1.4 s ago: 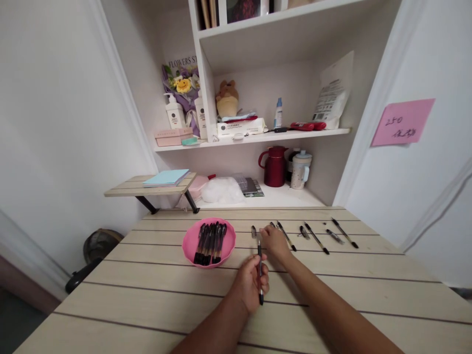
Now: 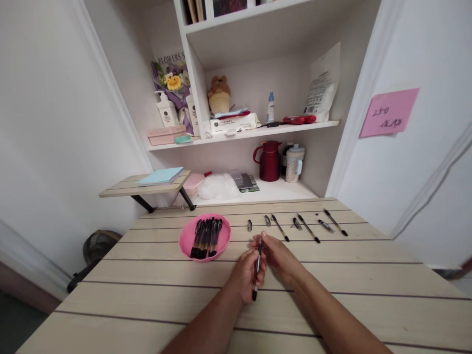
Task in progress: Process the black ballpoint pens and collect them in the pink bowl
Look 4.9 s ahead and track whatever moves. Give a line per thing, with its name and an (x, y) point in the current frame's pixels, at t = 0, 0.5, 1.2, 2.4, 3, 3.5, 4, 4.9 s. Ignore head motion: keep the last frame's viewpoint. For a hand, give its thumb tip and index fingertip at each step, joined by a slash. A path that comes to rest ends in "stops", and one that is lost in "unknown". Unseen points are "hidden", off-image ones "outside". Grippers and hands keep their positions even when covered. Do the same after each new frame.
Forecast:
black ballpoint pen: (257, 270) (257, 272) (252, 266) (261, 229) stops
black ballpoint pen: hidden hidden hidden hidden hidden (224, 229) (269, 269) (268, 283)
clear pen cap with black clip: hidden hidden hidden hidden hidden (228, 217) (274, 247) (277, 253)
left hand: (260, 252)/(264, 258) (260, 252)/(264, 259) (248, 246)/(253, 249) (249, 247)/(254, 245) (215, 239)/(211, 239) (224, 238)/(224, 240) (271, 264)/(271, 275) (275, 267)/(273, 278)
right hand: (260, 235)/(256, 244) (261, 236)/(257, 242) (252, 236)/(252, 239) (264, 239)/(266, 239) (261, 263)/(261, 270) (260, 255)/(263, 265) (267, 247)/(257, 258) (273, 245)/(262, 260)

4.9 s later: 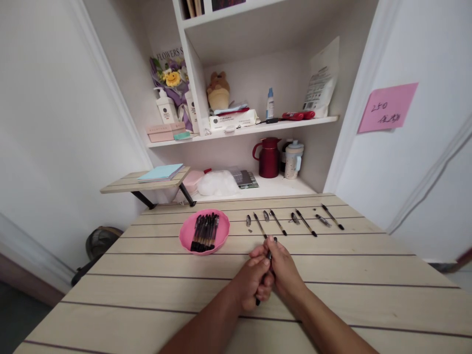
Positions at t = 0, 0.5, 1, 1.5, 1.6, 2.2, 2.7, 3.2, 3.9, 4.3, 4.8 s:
black ballpoint pen: (265, 273) (263, 274) (261, 270) (266, 277) (265, 276) (230, 252) (228, 252) (227, 254) (234, 257) (238, 268) (239, 270)
clear pen cap with black clip: (273, 244) (267, 251) (267, 240) (284, 233) (286, 231) (237, 218) (230, 220) stops
small metal pen tip: hidden hidden hidden (274, 247) (272, 245) (230, 228) (228, 228) (228, 229) (237, 232) (240, 235) (244, 238)
left hand: (271, 258)/(270, 269) (266, 257)/(268, 268) (266, 255)/(265, 267) (273, 265)/(278, 267) (270, 264)/(277, 266) (231, 240)/(235, 242) (230, 240)/(233, 240) (231, 240)/(234, 240) (238, 244)/(242, 247) (247, 249)/(250, 257) (245, 246)/(249, 256)
right hand: (270, 238)/(260, 253) (271, 236)/(260, 245) (265, 239)/(261, 251) (284, 228)/(279, 234) (289, 227)/(282, 231) (240, 225)/(239, 221) (236, 222)/(239, 222) (252, 231)/(253, 231) (244, 230)/(247, 242) (243, 236)/(247, 247) (244, 238)/(244, 247)

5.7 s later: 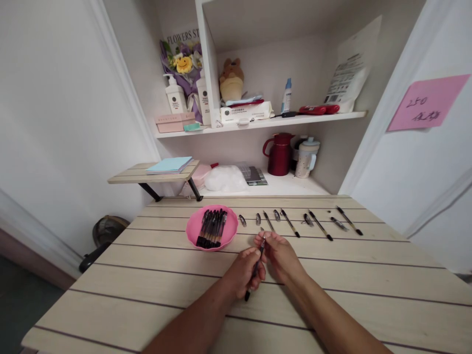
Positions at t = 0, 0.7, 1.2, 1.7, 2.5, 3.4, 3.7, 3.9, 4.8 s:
black ballpoint pen: (255, 270) (245, 262) (245, 260) (255, 234) (253, 226) stops
pink bowl of black pens: (212, 227) (212, 227) (212, 227) (212, 227) (212, 227) (198, 231) (190, 231) stops
small metal pen tip: (264, 236) hidden hidden (239, 229) stops
left hand: (261, 250)/(264, 259) (244, 240)/(249, 246) (243, 239)/(248, 243) (242, 238)/(248, 238) (251, 243)/(251, 241) (207, 254)/(209, 252) (213, 247)/(212, 242) (238, 242)/(235, 231) (248, 221)/(249, 211)
right hand: (264, 232)/(262, 237) (247, 234)/(248, 236) (255, 237)/(256, 248) (262, 249)/(261, 253) (269, 261)/(270, 269) (270, 270)/(269, 273) (270, 271)/(269, 274) (268, 266)/(268, 268) (260, 236)/(254, 235)

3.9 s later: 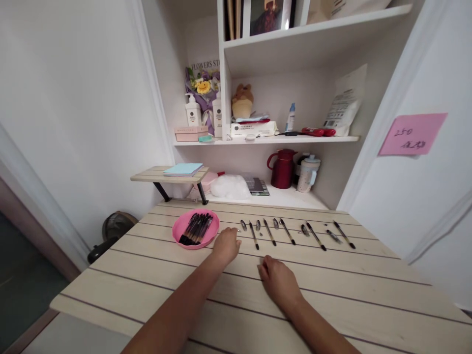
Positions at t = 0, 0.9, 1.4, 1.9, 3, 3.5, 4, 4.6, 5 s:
black ballpoint pen: hidden hidden hidden hidden (258, 283) (259, 282) (242, 263) (234, 256) (235, 256)
clear pen cap with black clip: hidden hidden hidden hidden (267, 259) (281, 248) (255, 238) (234, 231) (235, 232)
small metal pen tip: hidden hidden hidden hidden hidden (267, 254) (242, 236) hidden hidden
left hand: (238, 241)/(237, 232) (249, 226)/(251, 216) (238, 217)/(242, 209) (202, 225)/(199, 230) (266, 264)/(270, 275) (263, 266)/(268, 269) (241, 247)/(246, 251) (230, 241)/(235, 243) (232, 242)/(236, 243)
right hand: (264, 266)/(264, 268) (259, 239)/(254, 238) (255, 250)/(255, 255) (246, 272)/(246, 278) (266, 244)/(263, 255) (282, 238)/(278, 243) (250, 244)/(254, 246) (235, 235)/(236, 234) (237, 237)/(238, 235)

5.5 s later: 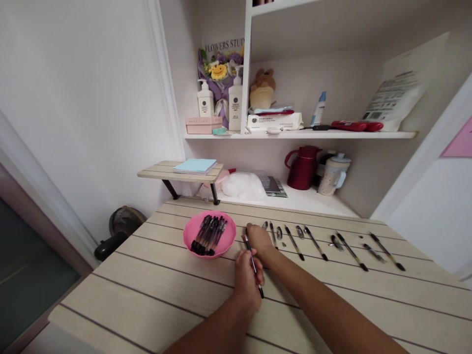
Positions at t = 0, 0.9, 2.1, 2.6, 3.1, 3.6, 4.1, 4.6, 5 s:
black ballpoint pen: (254, 268) (266, 283) (258, 276) (260, 274) (258, 245) (255, 237) stops
left hand: (250, 251)/(254, 253) (268, 256)/(272, 264) (253, 254)/(259, 259) (256, 252)/(260, 257) (251, 249)/(255, 248) (249, 249)/(254, 248) (255, 250)/(260, 250) (255, 250)/(261, 251) (249, 248)/(255, 247)
right hand: (246, 236)/(248, 233) (263, 244)/(263, 254) (249, 238)/(249, 238) (266, 241)/(268, 252) (264, 265)/(262, 261) (260, 239)/(261, 240) (263, 236)/(263, 239) unknown

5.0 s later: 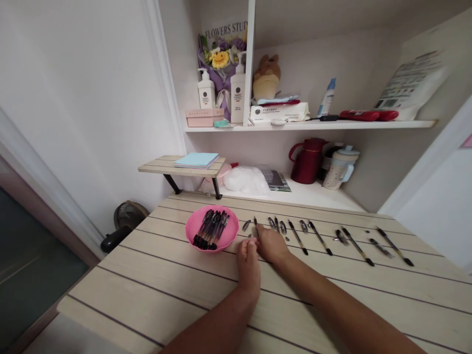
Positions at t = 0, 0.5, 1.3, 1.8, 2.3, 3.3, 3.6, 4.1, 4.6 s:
clear pen cap with black clip: (246, 225) (246, 225) (257, 219) stops
clear pen cap with black clip: hidden hidden hidden hidden hidden (313, 275) (341, 263) (314, 288) (317, 286)
left hand: (252, 243)/(257, 242) (249, 242)/(252, 239) (251, 242)/(255, 238) (237, 231)/(235, 223) (216, 233)/(213, 231) (314, 286)/(314, 299) (319, 294)/(324, 303) (305, 282)/(309, 293) (308, 286)/(307, 291)
right hand: (257, 239)/(258, 234) (257, 233)/(258, 232) (253, 233)/(254, 233) (275, 290)/(273, 300) (282, 304)/(279, 313) (313, 255)/(306, 263) (347, 248)/(337, 255) (305, 258)/(307, 275) (318, 257)/(301, 265)

